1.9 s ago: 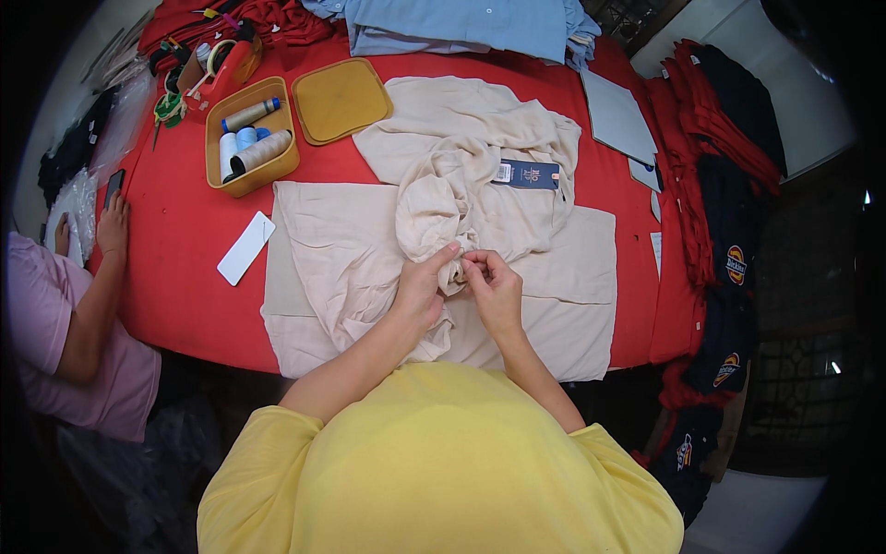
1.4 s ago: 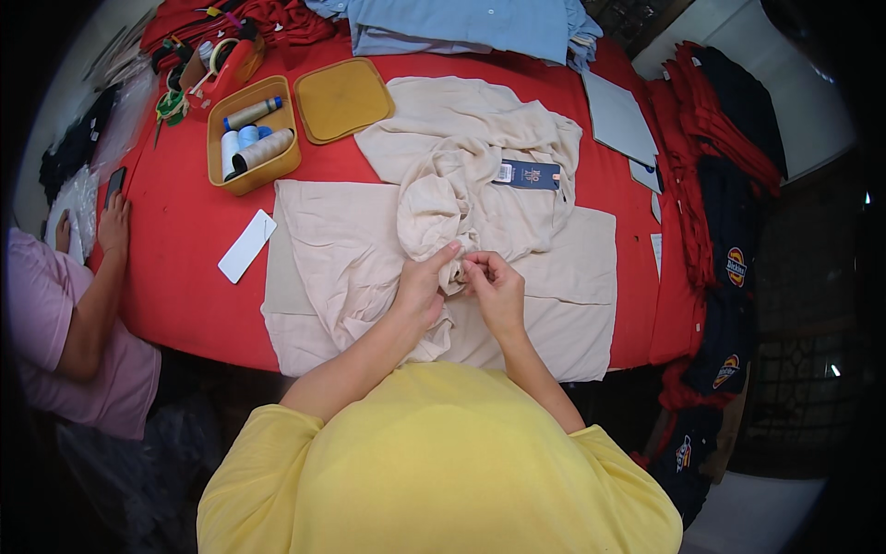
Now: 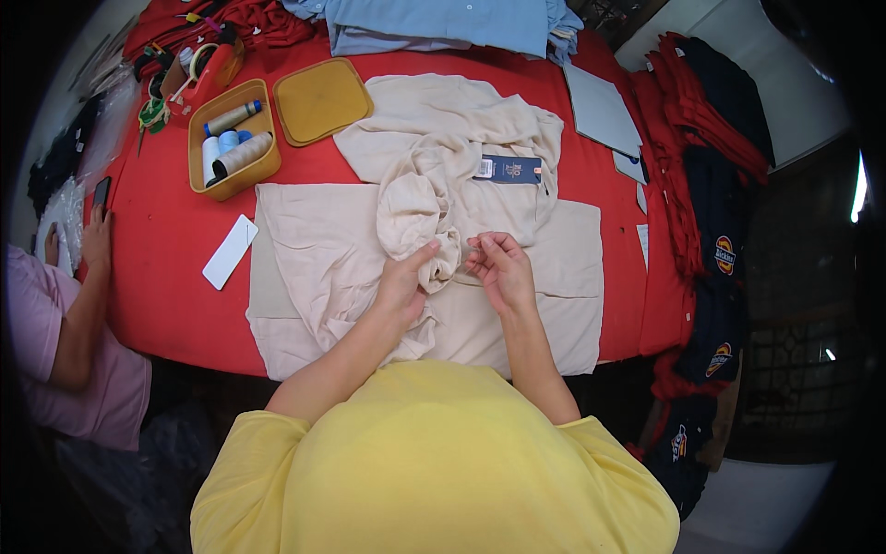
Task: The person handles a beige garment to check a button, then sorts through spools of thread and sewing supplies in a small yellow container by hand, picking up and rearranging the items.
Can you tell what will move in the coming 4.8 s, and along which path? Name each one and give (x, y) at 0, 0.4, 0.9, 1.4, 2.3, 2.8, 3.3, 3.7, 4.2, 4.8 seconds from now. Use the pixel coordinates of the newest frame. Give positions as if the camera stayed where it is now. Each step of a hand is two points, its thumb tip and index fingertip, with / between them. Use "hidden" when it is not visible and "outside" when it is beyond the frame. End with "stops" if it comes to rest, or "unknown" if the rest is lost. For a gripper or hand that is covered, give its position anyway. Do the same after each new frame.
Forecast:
cream thread spool: (242, 155) (242, 155) (242, 155) (242, 155) (249, 153) (162, 211) (152, 199) stops
left hand: (437, 244)/(436, 231) (436, 244)/(436, 232) (431, 243)/(433, 232) (428, 246)/(432, 235) (249, 171)/(228, 165) (182, 210)/(164, 208) (180, 193)/(171, 185) (247, 156)/(248, 156) (250, 145)/(248, 148) (228, 166)/(231, 151)
right hand: (487, 238)/(483, 238) (486, 239)/(482, 238) (485, 241)/(482, 239) (497, 239)/(497, 230) (547, 252)/(549, 253) (553, 259)/(556, 259) (562, 267)/(566, 267) (562, 262)/(566, 264) (559, 261)/(562, 262) (570, 262)/(572, 267)

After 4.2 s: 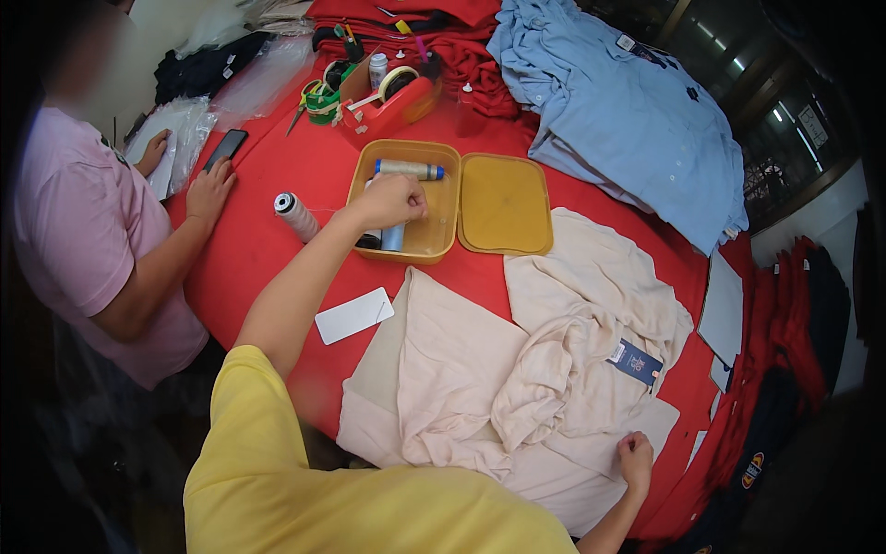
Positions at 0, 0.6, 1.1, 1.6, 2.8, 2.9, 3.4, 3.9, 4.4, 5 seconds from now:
cream thread spool: (298, 216) (298, 216) (298, 216) (298, 216) (298, 216) (298, 216) (298, 216) (298, 216) (253, 228) (273, 181)
yellow plastic container: (406, 202) (392, 202) (376, 220) (379, 222) (371, 224) (371, 222) (361, 222) stops
light blue thread spool: (393, 237) (390, 198) (352, 247) (352, 247) (356, 261) (352, 262) (351, 260) (339, 231) stops
left hand: (418, 212)/(415, 212) (387, 219)/(396, 205) (393, 290)/(401, 272) (385, 232)/(385, 228) (372, 245)/(391, 225) (378, 244)/(401, 218) (362, 250)/(369, 231) (353, 241)/(347, 223) (246, 239)/(237, 214) (303, 204)/(307, 184)
right hand: (625, 443)/(627, 444) (633, 449)/(632, 453) (577, 368)/(575, 357) (436, 250)/(448, 267) (418, 260)/(429, 280) (413, 261)/(425, 285) (409, 263)/(418, 287) (410, 267)/(418, 292) (435, 269)/(439, 281) (396, 239)/(392, 233)

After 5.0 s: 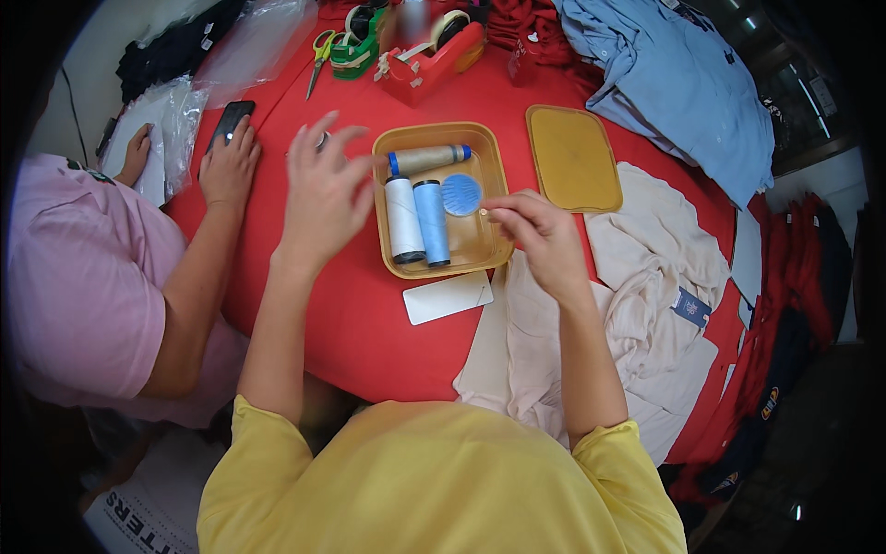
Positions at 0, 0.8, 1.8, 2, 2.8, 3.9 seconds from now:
yellow plastic container: (442, 199) (442, 199) (440, 199) (441, 200) (440, 201) (427, 214)
white thread spool: (404, 219) (404, 219) (404, 219) (404, 219) (404, 219) (385, 205)
round blue needle case: (460, 194) (460, 194) (460, 194) (460, 194) (460, 194) (465, 175)
left hand: (367, 180)/(370, 156) (348, 203)/(341, 191) (431, 283)/(403, 251) (424, 283)/(404, 250) (422, 286)/(393, 251) (429, 240)/(418, 214)
right hand: (500, 213)/(490, 205) (411, 238)/(407, 233) (416, 243)/(415, 226) (415, 241)/(410, 207) (434, 184)/(431, 157) (468, 157)/(466, 146)

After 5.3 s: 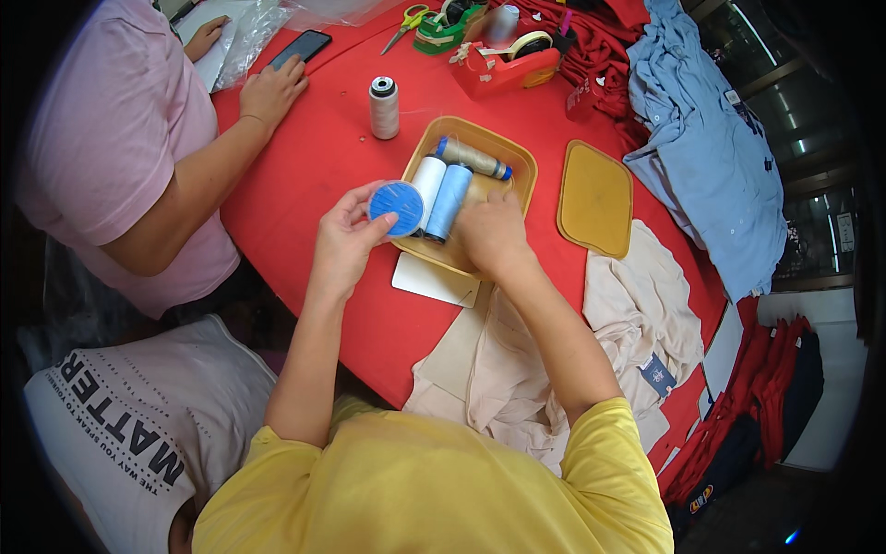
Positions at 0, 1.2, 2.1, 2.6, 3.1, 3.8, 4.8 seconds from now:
white thread spool: (425, 188) (425, 188) (425, 188) (425, 188) (425, 188) (428, 170) hidden
round blue needle case: (396, 209) (466, 177) (511, 199) stops
left hand: (393, 213)/(384, 186) (442, 176)/(436, 154) (460, 218)/(465, 212) (459, 230)/(457, 227) (395, 211)/(397, 195) (434, 246)/(461, 154) (452, 228)/(463, 145)
right hand: (478, 233)/(475, 234) (482, 190)/(491, 192) (537, 208)/(533, 207) (521, 206)/(519, 202) (479, 197)/(467, 195) (474, 205)/(474, 193) (469, 193)/(469, 186)

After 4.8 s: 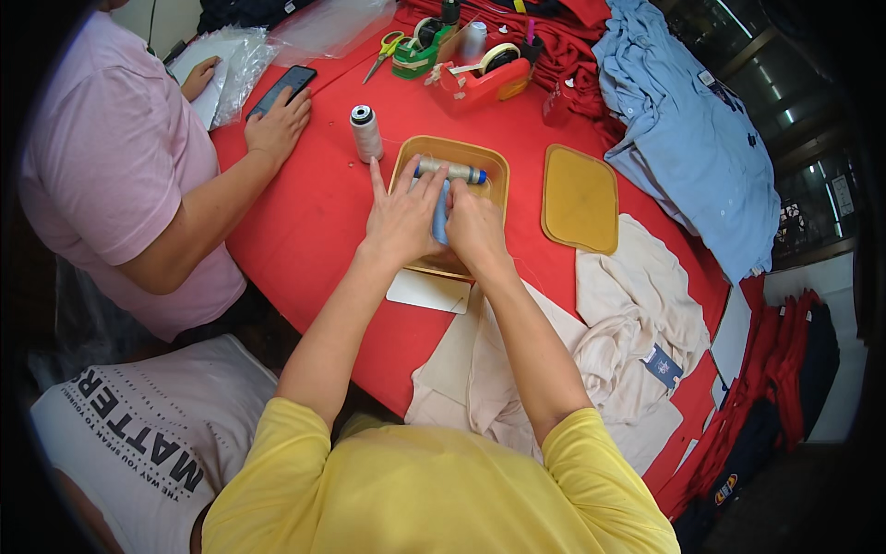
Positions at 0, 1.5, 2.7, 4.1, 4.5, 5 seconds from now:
white thread spool: hidden (409, 212) (422, 193) (419, 191) (415, 209) (404, 216)
light blue thread spool: (440, 215) (428, 234) (470, 193) (478, 211) (482, 223) (461, 242)
left hand: (442, 243)/(443, 164) (406, 226)/(404, 215) (425, 225)/(423, 227) (421, 224)/(422, 222) (406, 233)/(409, 227) (391, 229)/(379, 188)
right hand: (455, 208)/(454, 201) (463, 187)/(467, 177) (479, 178)/(492, 165) (481, 196)/(497, 182) (487, 210)/(494, 193) (468, 217)/(478, 200)

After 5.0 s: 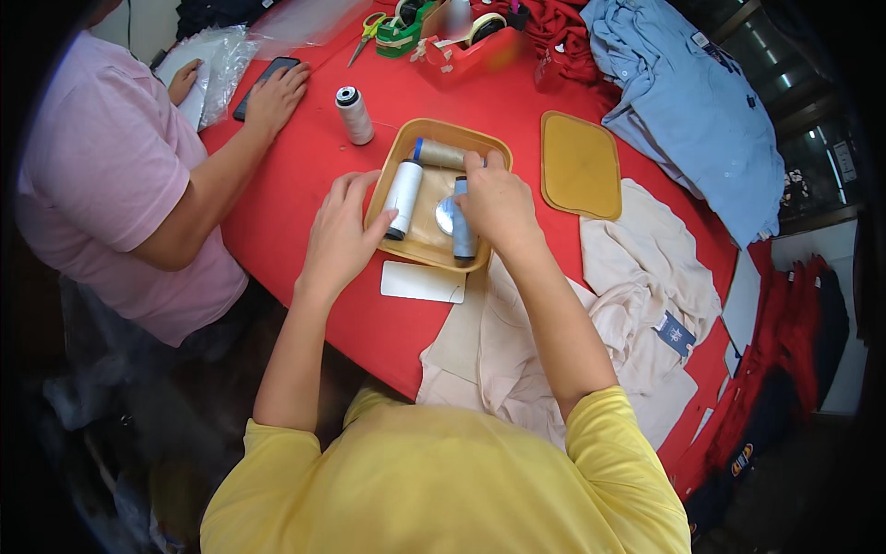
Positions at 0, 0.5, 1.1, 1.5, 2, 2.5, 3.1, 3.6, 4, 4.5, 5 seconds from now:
light blue thread spool: (464, 222) (465, 244) stops
left hand: (388, 214)/(372, 172) (396, 227)/(370, 186) (389, 212)/(373, 178) (390, 213)/(376, 178) (424, 198)/(407, 182) (402, 172)/(393, 171) (437, 178)/(442, 166) (359, 150)/(367, 149) (328, 132)/(333, 126) (326, 76)/(328, 74) (320, 93)/(321, 89)
right hand: (468, 195)/(478, 176) (448, 225)/(448, 222) (449, 224)/(448, 221) (449, 206)/(451, 198) (437, 167)/(436, 171) (425, 166)/(427, 147) (448, 175)/(442, 185) (538, 178)/(531, 168) (471, 205)/(466, 194) (595, 291)/(592, 287) (594, 292)/(591, 290)

